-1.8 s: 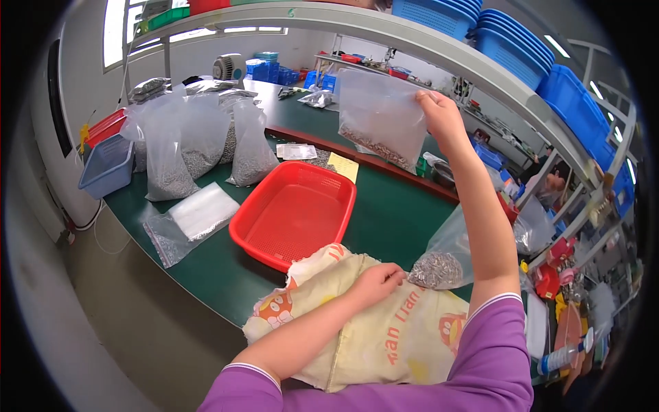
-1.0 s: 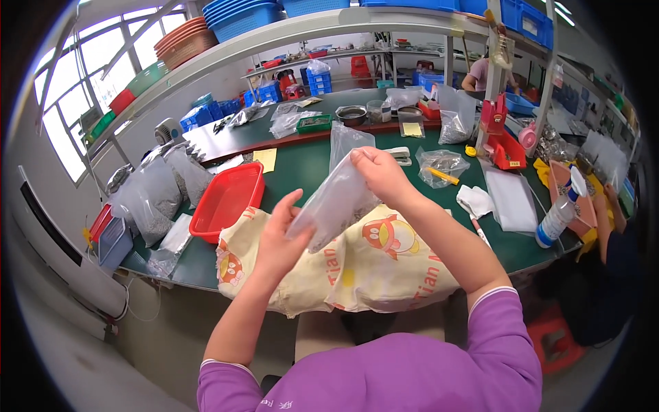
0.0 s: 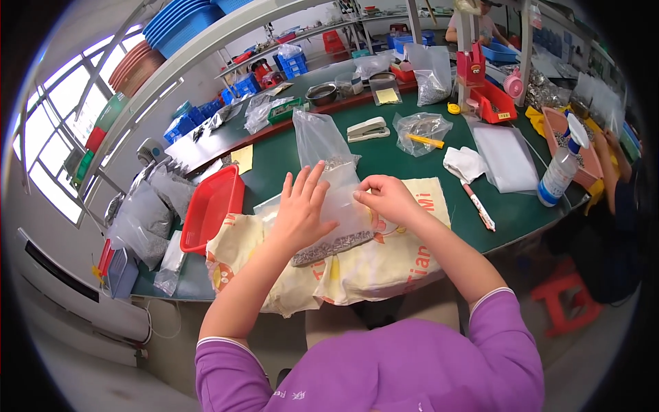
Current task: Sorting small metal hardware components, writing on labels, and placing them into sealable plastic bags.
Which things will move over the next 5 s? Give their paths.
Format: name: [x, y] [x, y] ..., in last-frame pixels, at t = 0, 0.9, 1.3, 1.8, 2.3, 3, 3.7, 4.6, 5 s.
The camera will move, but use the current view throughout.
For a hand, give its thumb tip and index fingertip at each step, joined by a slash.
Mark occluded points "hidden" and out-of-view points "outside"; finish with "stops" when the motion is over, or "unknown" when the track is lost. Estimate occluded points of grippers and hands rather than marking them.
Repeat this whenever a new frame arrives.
clear zip bag with paper label and a thin layer of metal parts: [327, 218] [321, 225] [318, 230] [319, 232] [326, 234] [332, 231] [333, 234] stops
left hand: [332, 223]/[325, 187] [320, 185]/[313, 191] [317, 175]/[307, 185] [323, 193]/[311, 194] [323, 197]/[315, 195] [325, 215]/[326, 200] [324, 217]/[324, 214] [330, 218]/[326, 213] [329, 215]/[325, 208]
right hand: [357, 201]/[361, 194] [355, 194]/[349, 189] [345, 200]/[346, 195] [357, 195]/[348, 187] [353, 201]/[350, 190] [352, 202]/[350, 197] [344, 197]/[343, 207] [354, 202]/[356, 204] [346, 208]/[344, 208]

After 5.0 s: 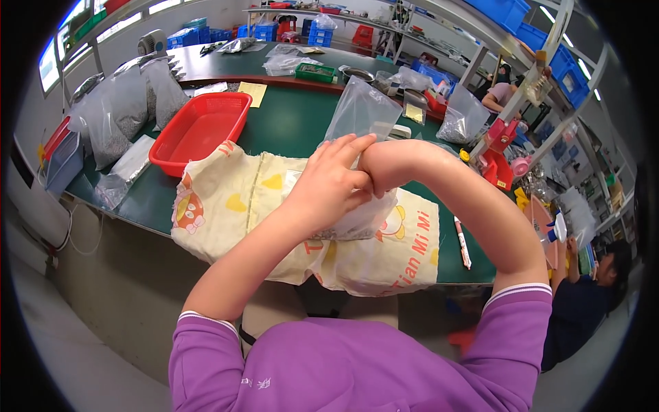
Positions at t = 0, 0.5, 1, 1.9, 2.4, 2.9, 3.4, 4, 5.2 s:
clear zip bag with paper label and a thin layer of metal parts: [355, 217] [353, 216] [337, 205] [340, 197] [344, 190] [346, 198] [345, 186] [320, 122] [254, 78]
left hand: [361, 194]/[363, 186] [361, 191]/[361, 182] [307, 205]/[302, 155] [272, 166]/[268, 181] [298, 158]/[298, 157] [332, 167]/[327, 158] [293, 162]/[288, 159] [267, 142]/[274, 150] [295, 175]/[292, 168]
right hand: [373, 195]/[369, 194] [381, 189]/[368, 191] [391, 202]/[386, 176] [403, 191]/[401, 198] [387, 177]/[387, 174] [350, 170]/[352, 162] [393, 165]/[400, 162] [328, 92]/[329, 91] [344, 213]/[337, 190]

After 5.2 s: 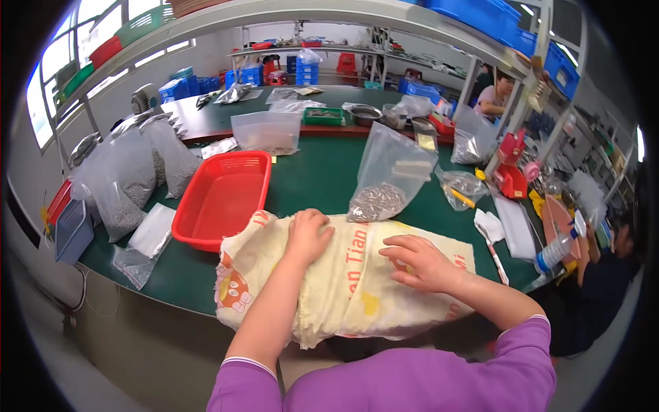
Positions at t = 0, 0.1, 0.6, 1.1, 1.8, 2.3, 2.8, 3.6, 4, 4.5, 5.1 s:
yellow cartoon-print cloth: [345, 278] [348, 272] [354, 267] [368, 263] [367, 272] stops
left hand: [332, 228]/[328, 222] [319, 218]/[315, 209] [275, 242]/[271, 227] [270, 241]/[268, 226] [266, 238]/[266, 228] [269, 235]/[270, 228] [272, 240]/[274, 234] [272, 241]/[275, 235] [270, 243]/[273, 238] stops
right hand: [395, 263]/[386, 243] [441, 292]/[435, 268] [459, 251]/[455, 246] [456, 221]/[454, 215] [532, 280]/[544, 268] [466, 275]/[465, 270] [469, 279]/[467, 274] [467, 279]/[466, 274] [465, 283]/[464, 278] [467, 281]/[465, 275] [408, 131]/[409, 134]

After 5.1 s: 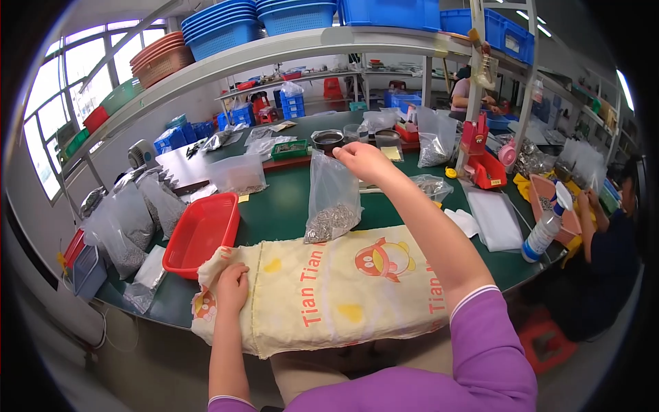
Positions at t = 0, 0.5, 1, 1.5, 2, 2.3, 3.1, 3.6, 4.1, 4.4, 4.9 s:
clear plastic bag with a heap of shiny metal parts: [334, 198] [333, 202] [320, 187] [345, 192] [332, 215] [332, 218] [335, 168] [340, 213] [338, 228] [345, 228] [347, 237]
left hand: [244, 274]/[246, 271] [243, 277]/[245, 273] [243, 276]/[245, 273] [244, 277]/[246, 273] [255, 235]/[251, 222] [316, 179]/[313, 182] [289, 129]/[286, 136] [303, 218]/[303, 221] [312, 245]/[311, 248] [320, 238]/[318, 245] [319, 218]/[306, 215]
right hand: [335, 153]/[343, 154] [332, 173]/[339, 176] [329, 136]/[320, 134] [312, 147]/[306, 146] [338, 202]/[323, 191] [348, 193]/[324, 183] [368, 129]/[365, 130] [352, 237]/[347, 233] [344, 246]/[344, 248] [325, 237]/[324, 221] [332, 265]/[327, 256]

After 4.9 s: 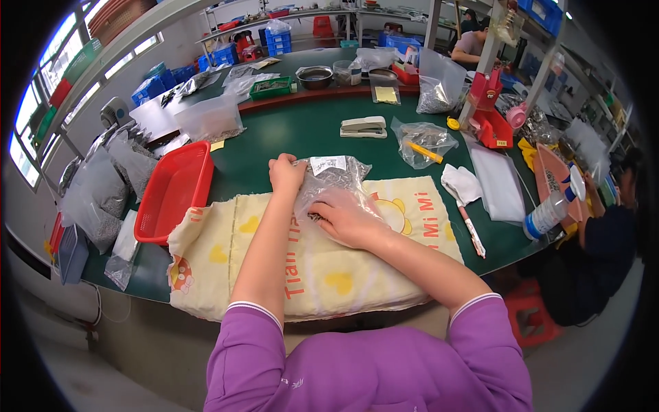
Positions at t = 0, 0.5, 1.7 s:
clear plastic bag with a heap of shiny metal parts: [336, 185] [336, 166] [327, 170]
handful of small metal parts: [315, 216] hidden [328, 224]
left hand: [305, 163]/[290, 159] [291, 136]/[285, 138] [299, 211]/[303, 185]
right hand: [319, 222]/[313, 210] [326, 181]/[322, 163] [337, 229]/[328, 217]

